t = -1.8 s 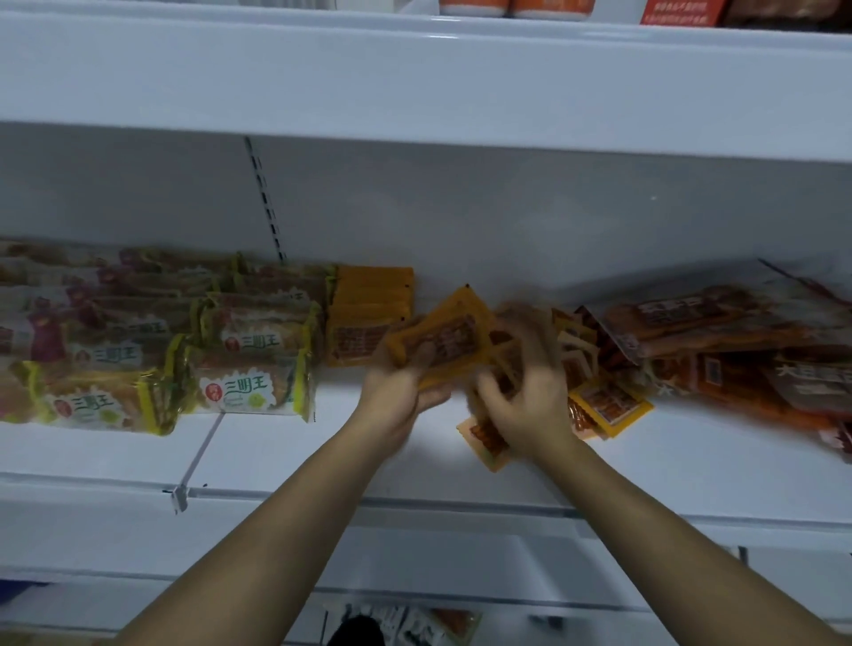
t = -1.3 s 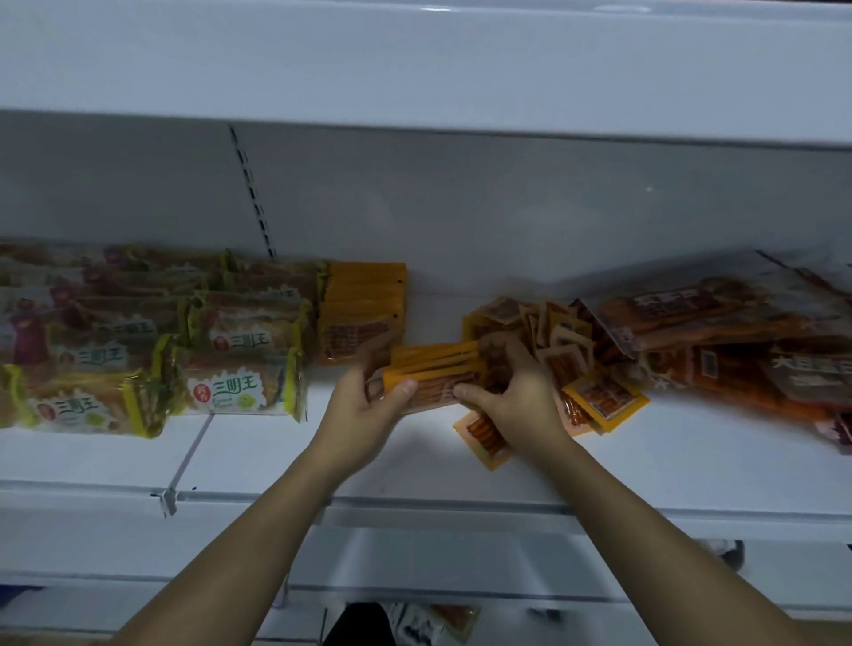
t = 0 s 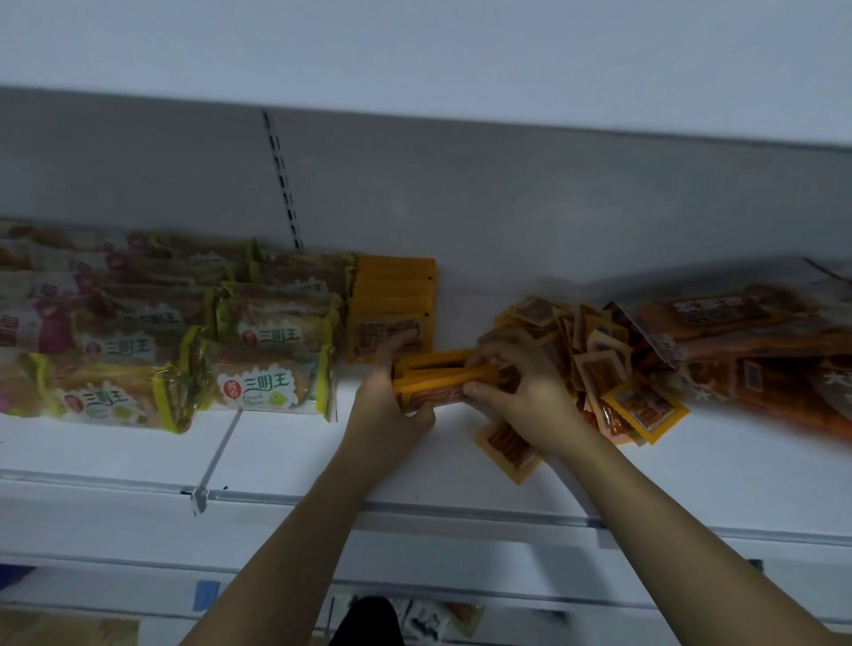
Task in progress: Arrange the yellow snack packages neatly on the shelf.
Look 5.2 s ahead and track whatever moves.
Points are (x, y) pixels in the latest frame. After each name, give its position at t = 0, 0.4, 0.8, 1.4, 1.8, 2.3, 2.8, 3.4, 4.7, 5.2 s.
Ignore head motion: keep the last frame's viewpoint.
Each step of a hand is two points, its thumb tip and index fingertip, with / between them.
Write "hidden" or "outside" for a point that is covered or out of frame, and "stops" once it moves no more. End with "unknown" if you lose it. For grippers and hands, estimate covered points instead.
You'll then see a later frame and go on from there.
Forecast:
first bunch of yellow snack packets: (446, 377) (449, 388) (474, 382) (447, 381) (503, 335) (518, 348) (471, 375) (434, 408) (406, 342) (396, 347)
left hand: (427, 405)/(422, 335) (448, 415)/(427, 336) (478, 427)/(460, 355) (430, 378)/(437, 359) (437, 394)/(435, 357) (423, 365)/(425, 358) (478, 406)/(465, 364) (406, 425)/(417, 404) (388, 348)/(394, 291) (376, 365)/(388, 292)
right hand: (464, 386)/(467, 361) (472, 398)/(474, 377) (516, 383)/(512, 362) (472, 385)/(469, 339) (519, 349)/(522, 308) (532, 366)/(537, 319) (487, 377)/(492, 322) (450, 331)/(450, 335) (420, 354)/(426, 311) (410, 360)/(428, 316)

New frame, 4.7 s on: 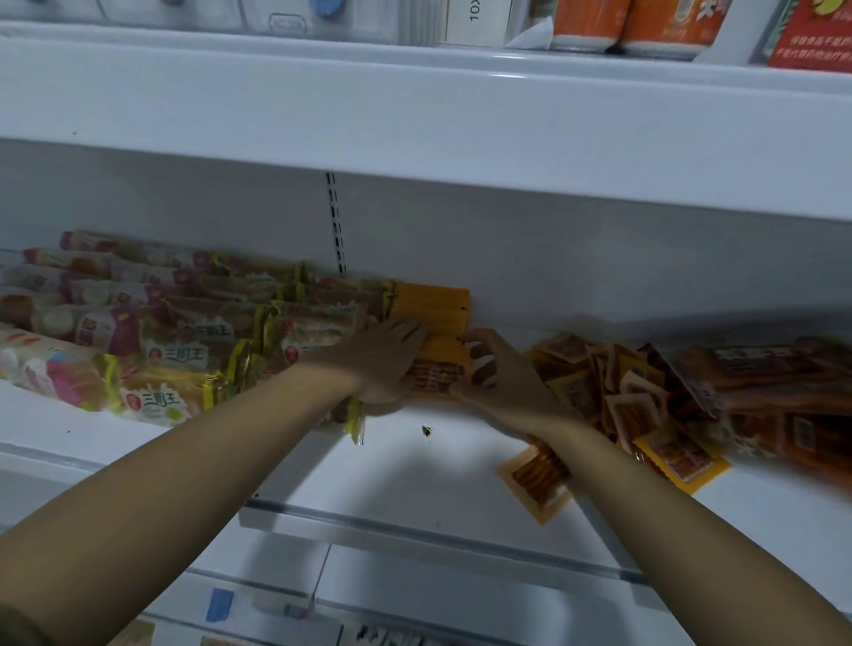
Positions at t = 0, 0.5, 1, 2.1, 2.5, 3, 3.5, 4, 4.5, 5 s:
second bunch of yellow snack packets: hidden hidden hidden (523, 440) (513, 417) (497, 421) (486, 425) (480, 424) stops
left hand: (419, 374)/(428, 319) (406, 390)/(422, 319) (394, 399)/(420, 322) (549, 442)/(537, 421) (508, 399)/(520, 388) (499, 414)/(499, 390) (478, 418)/(484, 389) (475, 394)/(479, 380) (474, 405)/(477, 384) (469, 403)/(471, 378)
right hand: (449, 382)/(458, 341) (440, 387)/(459, 346) (441, 390)/(466, 346) (577, 424)/(558, 377) (601, 379)/(605, 356) (556, 394)/(544, 370) (590, 365)/(578, 357) (542, 376)/(546, 372) (533, 413)/(534, 403) (553, 366)/(556, 376)

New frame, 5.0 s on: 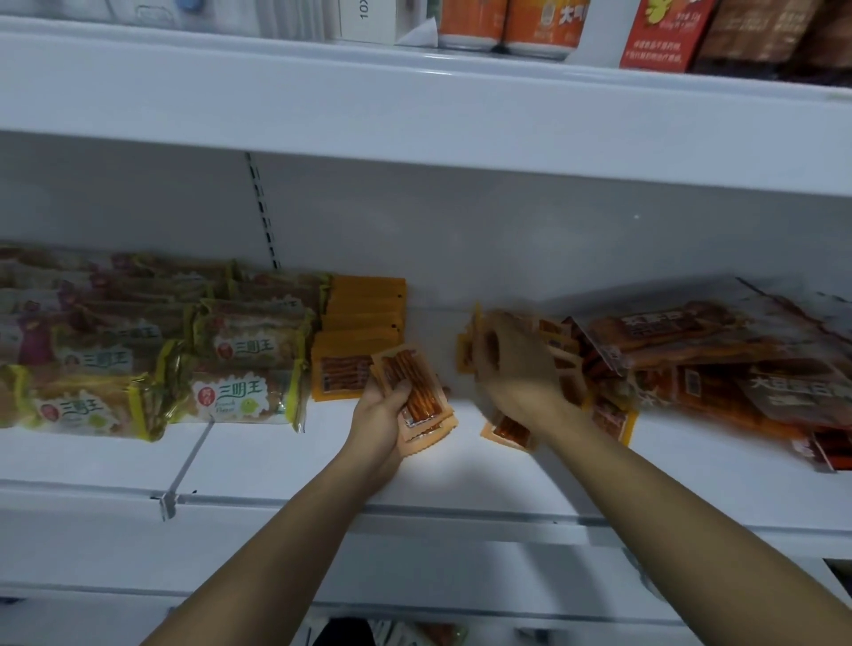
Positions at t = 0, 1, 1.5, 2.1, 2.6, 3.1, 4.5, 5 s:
second bunch of yellow snack packets: (414, 398) (398, 402) (385, 411) (342, 382) (343, 388) (349, 399) (355, 385) (355, 385)
left hand: (406, 382)/(407, 359) (389, 408)/(378, 374) (363, 410)/(366, 375) (348, 448)/(352, 424) (345, 455)/(348, 426) (343, 453)/(347, 436) (476, 386)/(496, 391) (469, 376)/(483, 380)
right hand: (479, 340)/(482, 350) (422, 410)/(417, 386) (419, 408)/(410, 382) (383, 376)/(383, 337) (384, 389)/(399, 342) (414, 411)/(427, 368) (513, 405)/(518, 408) (539, 369)/(556, 388)

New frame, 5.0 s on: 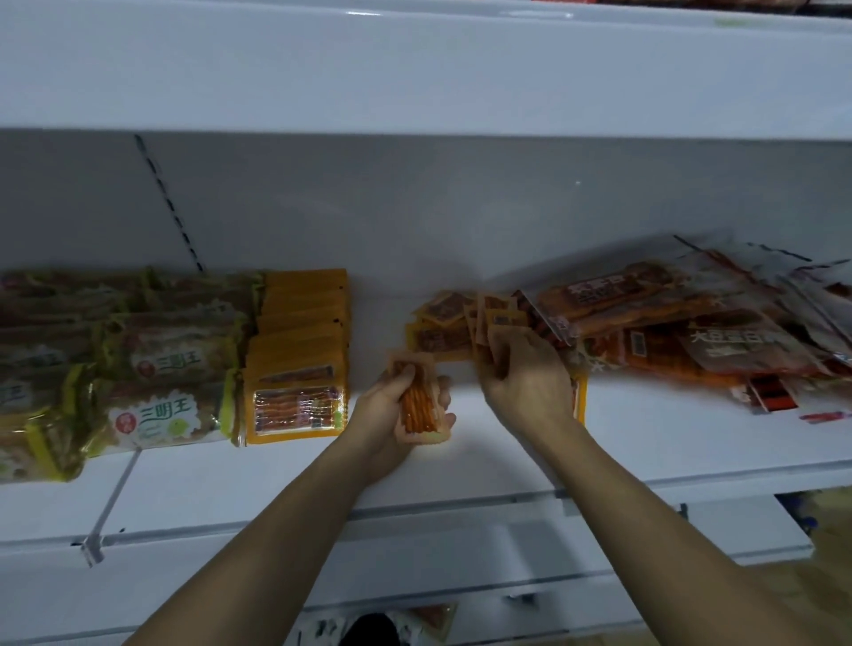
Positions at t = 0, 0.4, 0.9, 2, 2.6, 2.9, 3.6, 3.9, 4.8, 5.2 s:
third bunch of yellow snack packets: (418, 397) (418, 398) (416, 392) (416, 396) (379, 407) (345, 400) (305, 418) (311, 411) (293, 419) (288, 421)
left hand: (417, 365)/(433, 367) (417, 368)/(431, 362) (410, 367)/(428, 370) (391, 353)/(428, 360) (371, 383)/(363, 358) (283, 414)/(286, 375) (288, 455)/(235, 385) (275, 440)/(242, 392) (281, 484)/(281, 463) (274, 482)/(287, 465)
right hand: (489, 348)/(506, 366) (429, 396)/(431, 386) (506, 350)/(509, 340) (439, 377)/(414, 349) (397, 444)/(379, 400) (378, 412)/(362, 379) (337, 410)/(338, 356) (330, 424)/(336, 368) (321, 424)/(342, 383) (331, 425)/(342, 406)

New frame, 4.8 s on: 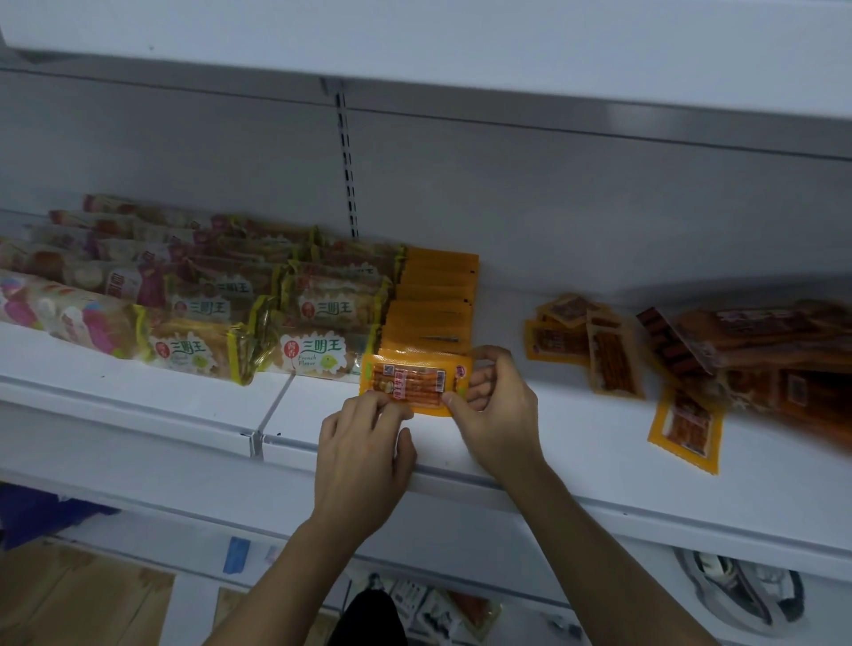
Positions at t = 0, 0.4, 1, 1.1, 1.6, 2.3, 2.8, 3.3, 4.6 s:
third bunch of yellow snack packets: (415, 381) (412, 382) (432, 391) (433, 392) (435, 400) stops
fourth bunch of yellow snack packets: (612, 356) (612, 356) (610, 347) (609, 345) (600, 345) (565, 378) (564, 377) (562, 373) (548, 371)
left hand: (401, 434)/(403, 417) (399, 430)/(408, 419) (432, 432)/(444, 425) (430, 432)/(438, 423) (455, 425)/(461, 407) (552, 363)/(566, 349) (557, 359)/(558, 346) (548, 376)/(548, 348) (545, 360)/(540, 348)
right hand: (445, 391)/(470, 358) (453, 394)/(468, 378) (611, 363)/(619, 355) (602, 366)/(612, 353) (594, 360)/(600, 341) (625, 329)/(618, 333) (606, 361)/(606, 362) (575, 318)/(558, 307) (595, 342)/(604, 336)

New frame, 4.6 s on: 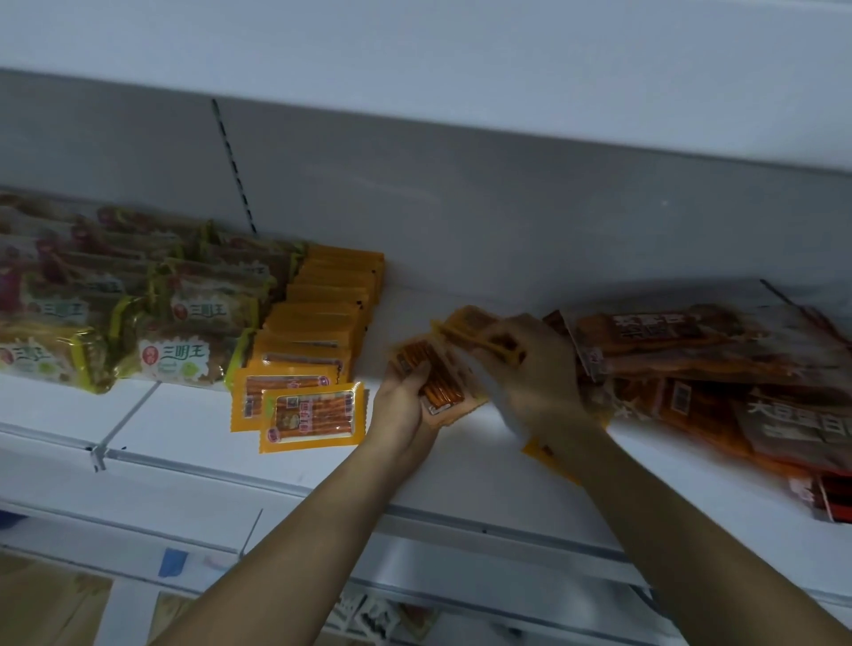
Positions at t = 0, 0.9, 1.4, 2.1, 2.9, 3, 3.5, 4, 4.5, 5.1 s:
fourth bunch of yellow snack packets: (435, 377) (438, 372) (434, 373) (429, 372) (436, 374) (442, 377) (454, 384) stops
single yellow snack packet: (550, 453) (550, 453) (550, 453) (550, 453) (550, 453) (550, 453) (556, 432) (522, 396) hidden hidden
left hand: (429, 366)/(431, 352) (425, 360)/(430, 344) (420, 362)/(429, 347) (435, 367)/(425, 349) (446, 363)/(437, 349) (452, 372)/(441, 351) (460, 381)/(447, 353) (466, 379)/(439, 348) (470, 384)/(442, 347) (467, 387)/(448, 351)
right hand: (473, 348)/(480, 342) (514, 311)/(502, 320) (506, 334)/(491, 340) (471, 353)/(484, 329) (460, 358)/(468, 354) (483, 365)/(487, 362) (538, 445)/(549, 399) (524, 392)/(532, 370) (530, 387)/(521, 370) (552, 364)/(566, 375)

